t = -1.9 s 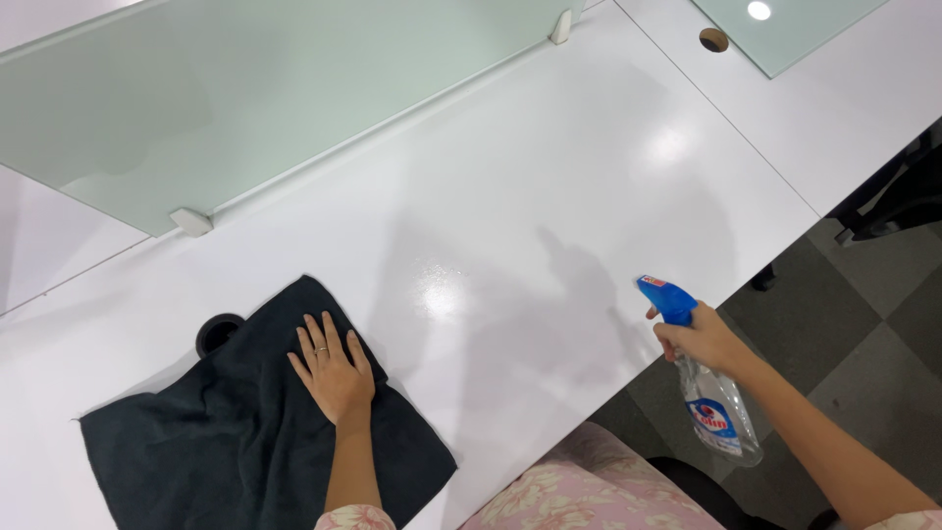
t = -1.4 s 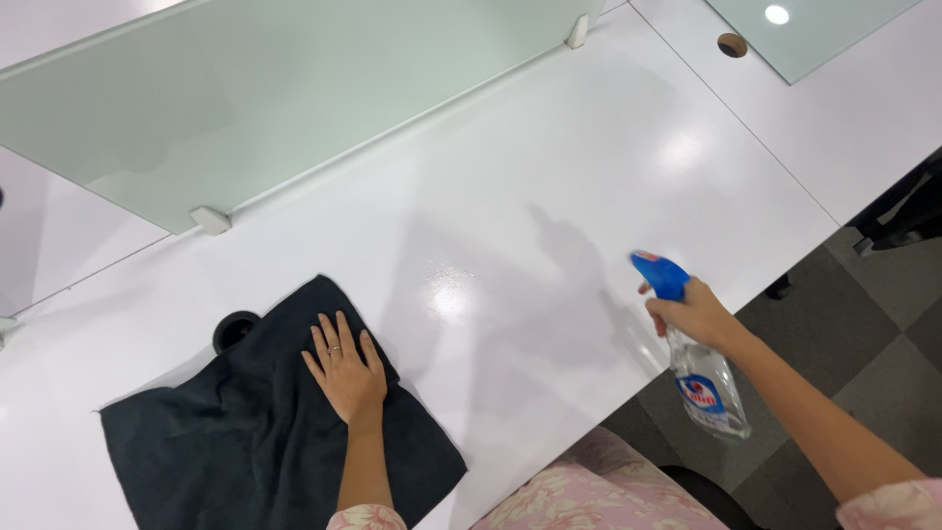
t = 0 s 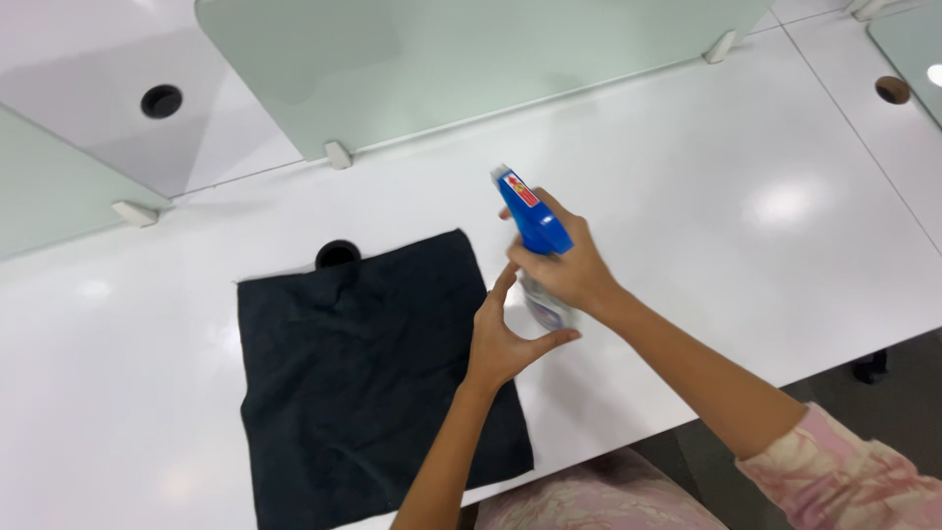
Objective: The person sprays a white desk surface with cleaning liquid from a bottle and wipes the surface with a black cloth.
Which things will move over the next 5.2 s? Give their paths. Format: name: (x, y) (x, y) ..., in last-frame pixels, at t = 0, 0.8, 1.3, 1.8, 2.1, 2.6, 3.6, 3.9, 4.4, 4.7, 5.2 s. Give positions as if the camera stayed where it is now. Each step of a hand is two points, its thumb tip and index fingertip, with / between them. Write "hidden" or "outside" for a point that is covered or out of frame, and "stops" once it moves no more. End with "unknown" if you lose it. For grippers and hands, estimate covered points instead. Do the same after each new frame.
clear spray bottle with blue trigger: (542, 262) (135, 350) (107, 368) (99, 400) (114, 400) stops
black cloth: (380, 375) (380, 375) (380, 375) (380, 375) (380, 375) (410, 383) (593, 295) (592, 289) (630, 241) (636, 223) (543, 206)
left hand: (578, 336)/(512, 258) (203, 370)/(117, 368) (178, 386)/(92, 376) (228, 395)/(148, 420) (272, 388)/(217, 414) (320, 368)/(305, 361) (478, 356)/(469, 349) (405, 315)/(405, 295) (334, 209)/(313, 194) (329, 195)/(304, 186) (325, 189)/(302, 179)
right hand: (512, 252)/(507, 217) (418, 359)/(417, 310) (437, 365)/(432, 329) (443, 364)/(436, 335) (456, 356)/(438, 334) (503, 330)/(483, 319) (509, 279)/(505, 260) (471, 249)/(469, 228) (580, 202)/(585, 178) (580, 186)/(581, 157) (440, 217)/(433, 188)

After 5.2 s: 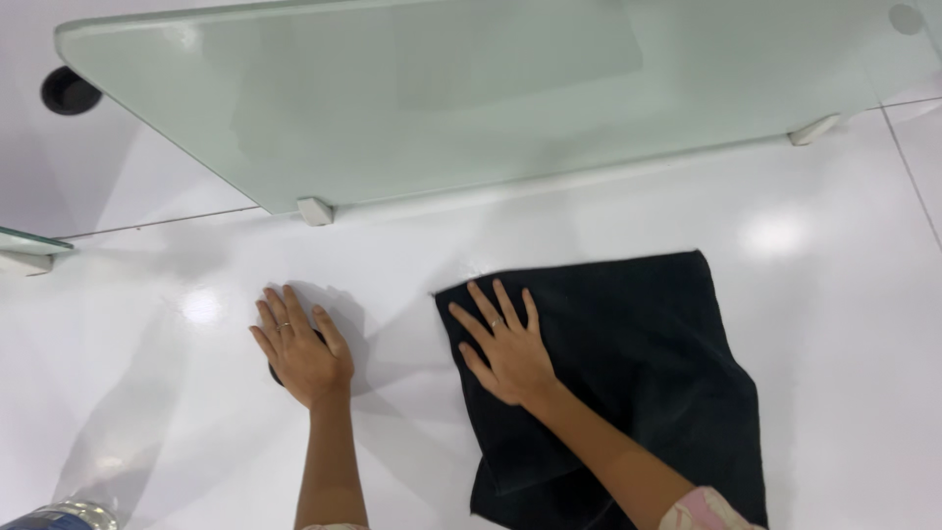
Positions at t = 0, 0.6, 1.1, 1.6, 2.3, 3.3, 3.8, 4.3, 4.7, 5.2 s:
black cloth: (611, 390) (550, 314) (569, 313) (699, 296) (618, 365) (789, 374) (688, 372) (624, 410) (666, 417) (783, 410)
left hand: (315, 308)/(284, 286) (332, 308)/(299, 289) (327, 309)/(299, 290) (314, 306)/(287, 287) (310, 306)/(285, 290) (313, 304)/(280, 290) (315, 304)/(277, 292) (314, 303)/(277, 293) (316, 301)/(275, 290) (300, 351)/(277, 325)
right hand: (462, 349)/(455, 307) (391, 254)/(378, 217) (431, 254)/(424, 210) (644, 239)/(642, 196) (458, 405)/(453, 354) (719, 302)/(744, 264) (536, 300)/(557, 257) (443, 408)/(452, 357) (544, 396)/(558, 348) (713, 354)/(742, 317)

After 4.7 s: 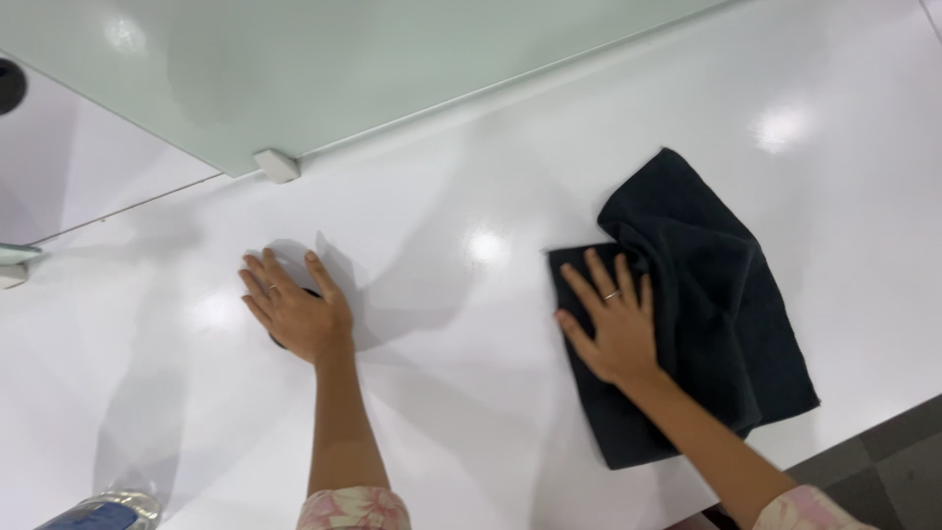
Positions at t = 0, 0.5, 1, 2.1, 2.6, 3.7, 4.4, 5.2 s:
black cloth: (684, 317) (805, 295) (765, 378) (736, 406) (751, 387) (604, 403) (600, 369) (571, 265)
left hand: (307, 253)/(264, 248) (300, 305)/(272, 285) (454, 449)/(414, 416) (616, 456)/(584, 413) (719, 449)/(692, 407) (497, 407)/(467, 373) (560, 373)/(530, 340) (549, 267)/(513, 239)
right hand: (556, 317)/(565, 267) (726, 251)/(754, 209) (620, 365)/(625, 318) (639, 461)/(617, 422) (716, 424)/(720, 375) (607, 432)/(620, 356) (599, 377)/(617, 312) (565, 273)/(577, 223)

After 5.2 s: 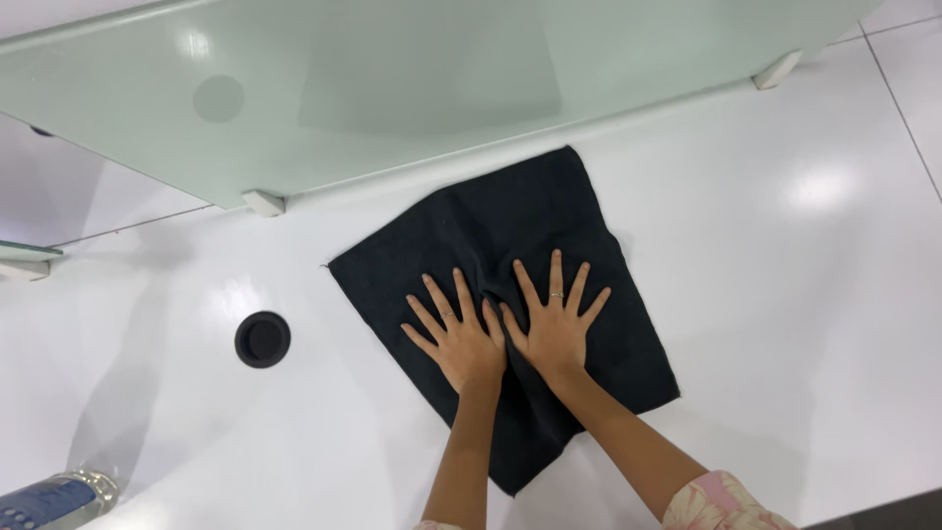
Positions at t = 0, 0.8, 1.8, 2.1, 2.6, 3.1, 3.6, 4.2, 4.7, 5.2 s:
black cloth: (508, 302) (515, 218) (560, 234) (542, 272) (481, 326) (501, 363) (567, 381) (600, 390) (527, 411) (426, 425)
left hand: (485, 302)/(454, 271) (486, 175)/(451, 149) (512, 216)/(500, 184) unknown
right hand: (502, 309)/(519, 263) (502, 186)/(513, 144) (565, 237)/(601, 194) (544, 273)/(580, 234) (489, 336)/(501, 288) (514, 368)/(518, 314) (577, 391)/(596, 335) (611, 413)/(644, 367) (526, 417)/(562, 359) (448, 426)/(463, 358)

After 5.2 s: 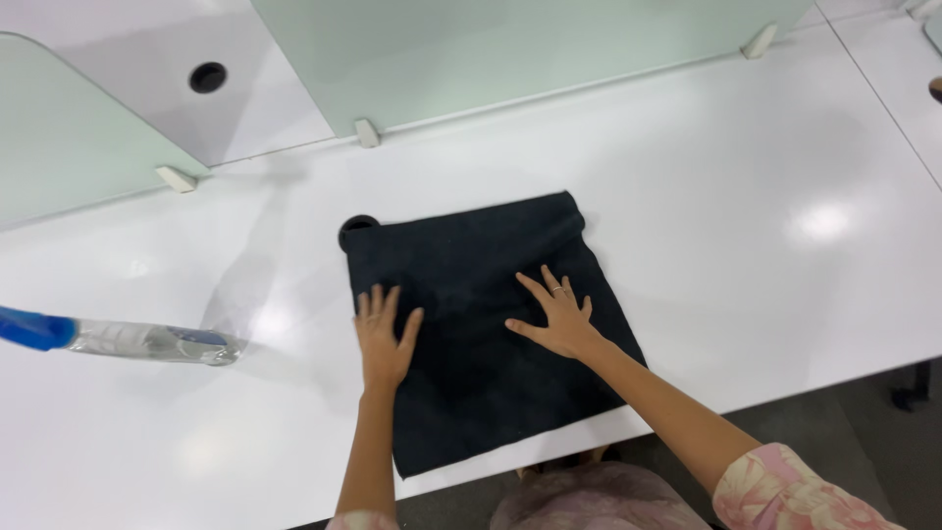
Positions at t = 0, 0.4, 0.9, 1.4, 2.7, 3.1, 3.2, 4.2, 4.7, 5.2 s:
clear spray bottle with blue trigger: (106, 339) (106, 339) (167, 310) (391, 276) (718, 248) (743, 241) (760, 233) (788, 246) (764, 213) (786, 229)
black cloth: (489, 327) (487, 304) stops
left hand: (417, 312)/(395, 286) (209, 325)/(73, 372) (202, 307)/(127, 304) (415, 287)/(376, 248) (571, 354)/(516, 275) (580, 296)/(531, 264) (590, 280)/(564, 248) (563, 237)/(536, 210) (556, 240)/(524, 211) (557, 237)/(525, 209)
right hand: (508, 329)/(520, 278) (449, 298)/(460, 239) (407, 291)/(419, 228) (396, 309)/(414, 201) (693, 220)/(704, 206) (727, 212)/(736, 198) (742, 207)/(753, 190) (769, 225)/(789, 200) (721, 169)/(718, 155) (743, 183)/(730, 174)

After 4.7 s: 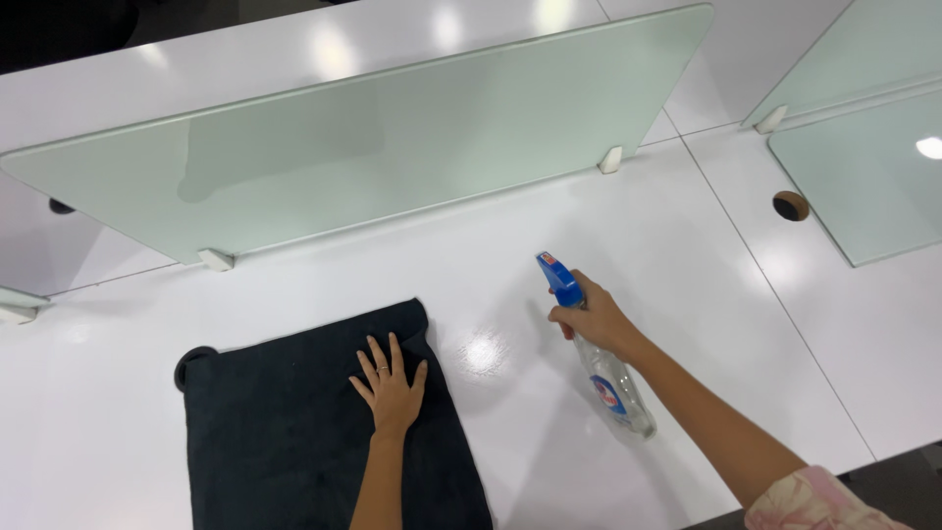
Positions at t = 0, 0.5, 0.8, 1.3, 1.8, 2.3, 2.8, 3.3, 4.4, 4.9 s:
clear spray bottle with blue trigger: (599, 356) (622, 373) (650, 419) (701, 523) outside outside (747, 470) (679, 371) (75, 513) outside
left hand: (426, 365)/(391, 335) (425, 362)/(391, 333) (423, 363)/(387, 334) (428, 367)/(389, 337) (429, 370)/(390, 339) (428, 371)/(390, 340) (428, 373)/(391, 343) (427, 372)/(393, 346) (145, 519)/(68, 510) outside
right hand: (551, 315)/(552, 296) (573, 328)/(568, 312) (595, 378)/(590, 364) (634, 484)/(618, 455) (666, 517)/(651, 489) (719, 480)/(704, 449) (690, 422)/(681, 398) (637, 329)/(633, 308) (405, 484)/(400, 430) (416, 481)/(409, 440)

